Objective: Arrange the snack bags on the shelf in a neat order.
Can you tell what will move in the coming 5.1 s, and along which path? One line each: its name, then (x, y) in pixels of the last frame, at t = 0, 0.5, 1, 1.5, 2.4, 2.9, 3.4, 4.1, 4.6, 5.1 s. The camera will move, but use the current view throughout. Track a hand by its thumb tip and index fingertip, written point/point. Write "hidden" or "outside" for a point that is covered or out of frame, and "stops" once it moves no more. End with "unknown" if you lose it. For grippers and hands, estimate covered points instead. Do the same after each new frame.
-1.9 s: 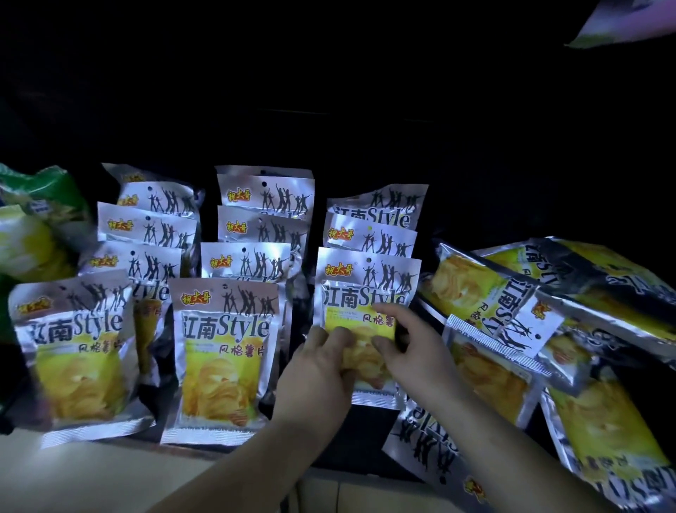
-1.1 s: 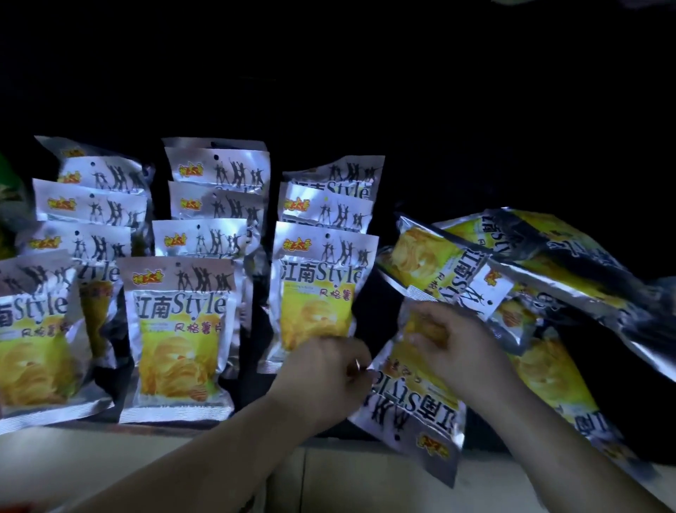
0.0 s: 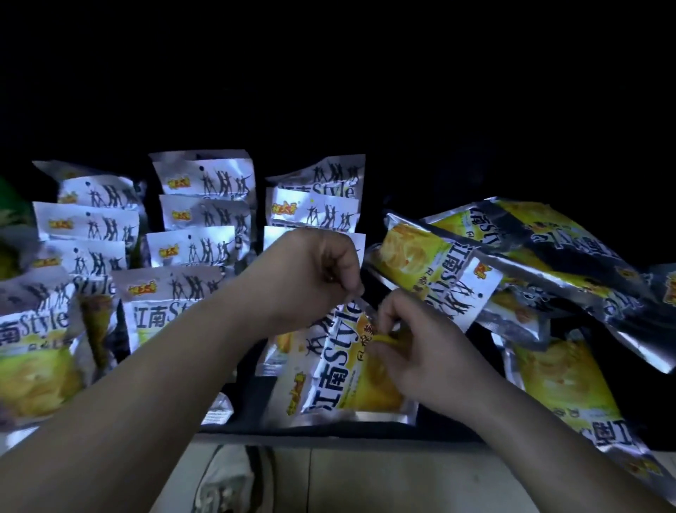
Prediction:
silver and yellow chip bag: (343, 370) (308, 326) (294, 354) (291, 353) (323, 332) stops
silver and yellow chip bag: (433, 270) (433, 270) (433, 270) (433, 270) (447, 266) (482, 267) (499, 312) (602, 358) stops
silver and yellow chip bag: (549, 235) (549, 235) (549, 235) (549, 235) (549, 235) (545, 227) (566, 244) (555, 258) stops
silver and yellow chip bag: hidden hidden hidden hidden hidden hidden hidden (449, 274) (428, 316) (434, 336)
silver and yellow chip bag: (602, 296) (602, 296) (602, 296) (602, 296) (617, 295) (564, 282) (535, 277) (514, 300) (513, 336) (511, 350)
silver and yellow chip bag: (465, 224) (465, 224) (465, 224) (465, 224) (465, 224) (465, 224) (465, 224) (539, 244) (539, 257) (561, 277)
left hand: (345, 293)/(349, 292) (281, 267)/(278, 253) (308, 394)/(315, 324) (302, 398)/(319, 329) (428, 335)/(425, 278) (497, 271)/(473, 219) (438, 328)/(460, 279) (464, 337)/(474, 260) (482, 330)/(482, 267) (487, 353)/(487, 294)
right hand: (371, 345)/(389, 334) (337, 332)/(339, 317) (327, 374)/(313, 342) (339, 369)/(323, 333) (489, 253)/(481, 234) (507, 254)/(517, 211) (504, 295)/(509, 258) (505, 320)/(512, 249) (521, 359)/(492, 299) (515, 363)/(471, 293)

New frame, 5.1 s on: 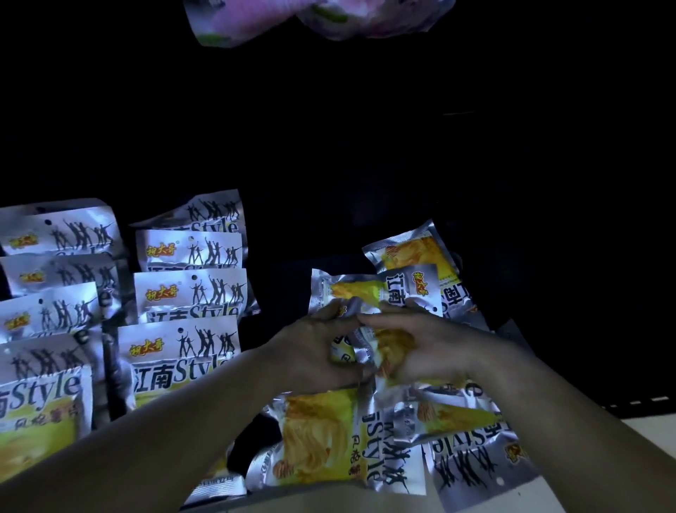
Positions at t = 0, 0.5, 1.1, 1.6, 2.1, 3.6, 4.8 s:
silver and yellow chip bag: (338, 439) (329, 440) (276, 339) (320, 230) (324, 225) (293, 220) (309, 215)
silver and yellow chip bag: (425, 270) (425, 270) (425, 270) (425, 270) (425, 270) (425, 270) (399, 278)
silver and yellow chip bag: (333, 360) (303, 391) stops
silver and yellow chip bag: (412, 358) (416, 359) (403, 368) (404, 391) (408, 399) stops
silver and yellow chip bag: (375, 291) (375, 291) (375, 291) (375, 291) (355, 302) (354, 307) (369, 319)
left hand: (371, 371)/(371, 310) (339, 425)/(338, 374) (282, 308)/(281, 277) (307, 249)/(313, 220) (296, 275)/(308, 228) (281, 249)/(297, 236) (374, 336)/(392, 321)
right hand: (399, 375)/(356, 312) (380, 376)/(357, 326) (351, 376)/(349, 341) (347, 376)/(343, 351) (373, 297)/(367, 281) (320, 257)/(317, 233) (407, 283)/(415, 258)

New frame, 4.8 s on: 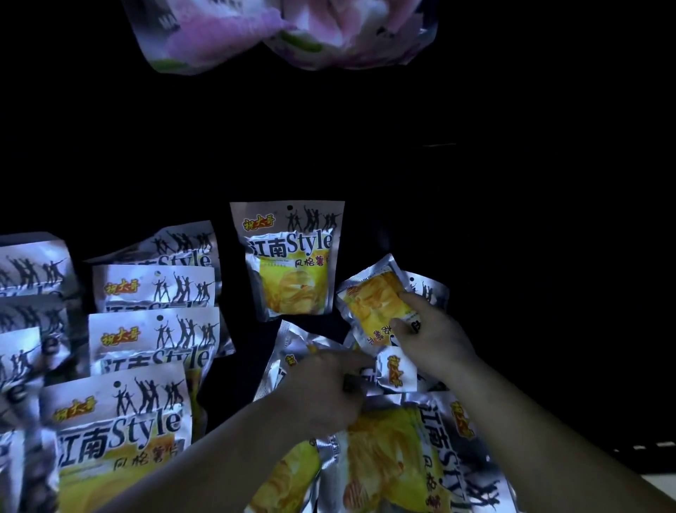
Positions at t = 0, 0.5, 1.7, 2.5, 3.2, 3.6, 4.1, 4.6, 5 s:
silver and yellow chip bag: (386, 312) (409, 294) (395, 323) (329, 354) (339, 334) (377, 297) (399, 247) (394, 257) (390, 254)
silver and yellow chip bag: (354, 365) (381, 415) stops
silver and yellow chip bag: (428, 296) (428, 296) hidden (403, 310) (431, 341) (426, 334) stops
left hand: (360, 379)/(379, 361) (362, 318)/(366, 266) (357, 302)/(357, 322) (311, 332)/(291, 330) (325, 326)/(301, 333) (363, 292)/(342, 294) (331, 324)/(337, 306) (326, 355)/(335, 336) outside
right hand: (393, 317)/(402, 289) (428, 299)/(415, 282) (400, 339)/(416, 285) (399, 335)/(402, 307) (390, 388)/(417, 327) (392, 335)/(412, 303) (395, 276)/(401, 254) (395, 302)/(401, 274) outside

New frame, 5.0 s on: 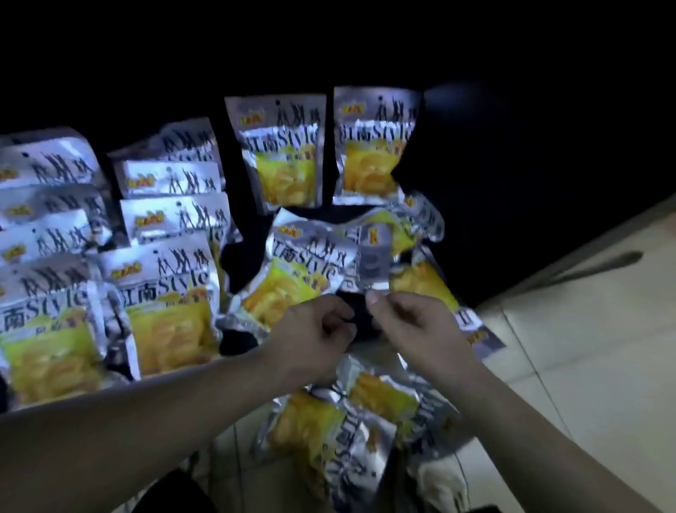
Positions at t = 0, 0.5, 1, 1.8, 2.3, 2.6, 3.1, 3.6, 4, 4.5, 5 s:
silver and yellow chip bag: (327, 442) (326, 462) (298, 484) (312, 300) (300, 247) (297, 254) (300, 238) (293, 230) (285, 189) (293, 196) (292, 147)
silver and yellow chip bag: (399, 402) (382, 416) (368, 433) (409, 263) (391, 221) (392, 232) (393, 222) (384, 241) stops
left hand: (351, 325)/(352, 319) (328, 435)/(358, 397) (303, 464)/(322, 427) (290, 279)/(276, 292) (291, 266)/(282, 244) (273, 262)/(283, 239) (282, 250)/(289, 217) (270, 243)/(277, 210) (253, 205)/(257, 196) (270, 204)/(250, 200) (242, 171)/(246, 155)
right hand: (370, 296)/(388, 334) (376, 415)/(370, 382) (366, 395)/(357, 376) (403, 227)/(388, 200) (355, 224)/(352, 198) (343, 226)/(349, 227) (340, 232)/(341, 208) (352, 227)/(345, 208) (310, 209)/(321, 147) (305, 217)/(304, 179) (286, 175)/(294, 144)

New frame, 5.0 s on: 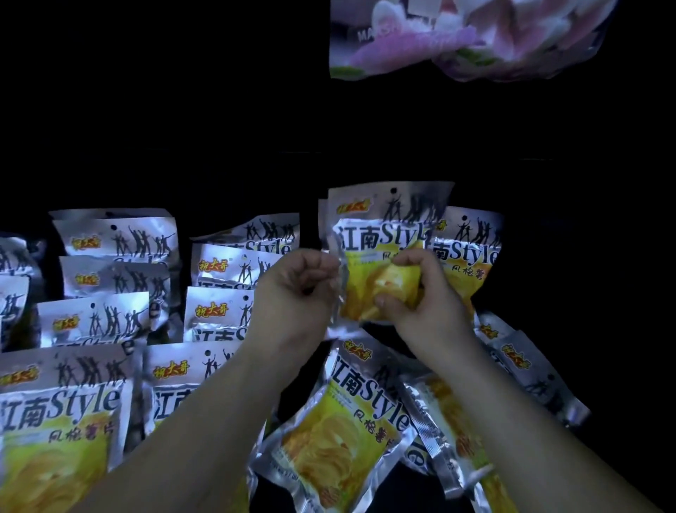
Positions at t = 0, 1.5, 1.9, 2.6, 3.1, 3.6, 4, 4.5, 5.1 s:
silver and yellow chip bag: (382, 259) (357, 274) stops
silver and yellow chip bag: (486, 413) (499, 413) (519, 407) (536, 423) (563, 432) (483, 399) (498, 434) (513, 451) (513, 451)
silver and yellow chip bag: (494, 497) (494, 497) outside outside (482, 405) (391, 337) (387, 336) (442, 308) (458, 303)
left hand: (330, 286)/(340, 271) (462, 409)/(465, 356) (504, 454)/(511, 409) (526, 463)/(517, 433) (470, 457)/(458, 373) (382, 395)/(365, 374) (388, 383)/(377, 332) (437, 370)/(426, 326) (388, 379)/(391, 330)
right hand: (377, 296)/(395, 266) (511, 383)/(501, 358) (550, 509)/(550, 454) outside/(570, 506) (557, 421)/(578, 378) (434, 385)/(428, 345) (456, 416)/(462, 362) (441, 359)/(468, 335) (454, 333)/(477, 312)

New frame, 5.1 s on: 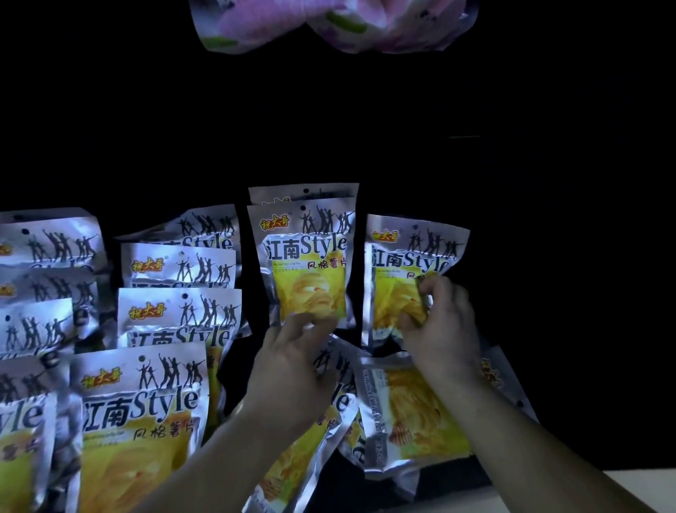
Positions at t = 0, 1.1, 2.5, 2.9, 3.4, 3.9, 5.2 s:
silver and yellow chip bag: (407, 283) (399, 272) (427, 301) (454, 316) (451, 314) (426, 281) (411, 264)
left hand: (334, 364)/(337, 315) (332, 349)/(338, 309) (375, 333)/(384, 320) (409, 318)/(407, 304) (411, 330)/(417, 314) (395, 333)/(398, 304) (317, 365)/(324, 303)
right hand: (401, 313)/(420, 290) (396, 311)/(407, 283) (425, 324)/(438, 302) (453, 342)/(467, 316) (449, 336)/(466, 310) (404, 322)/(420, 269) (386, 315)/(390, 264)

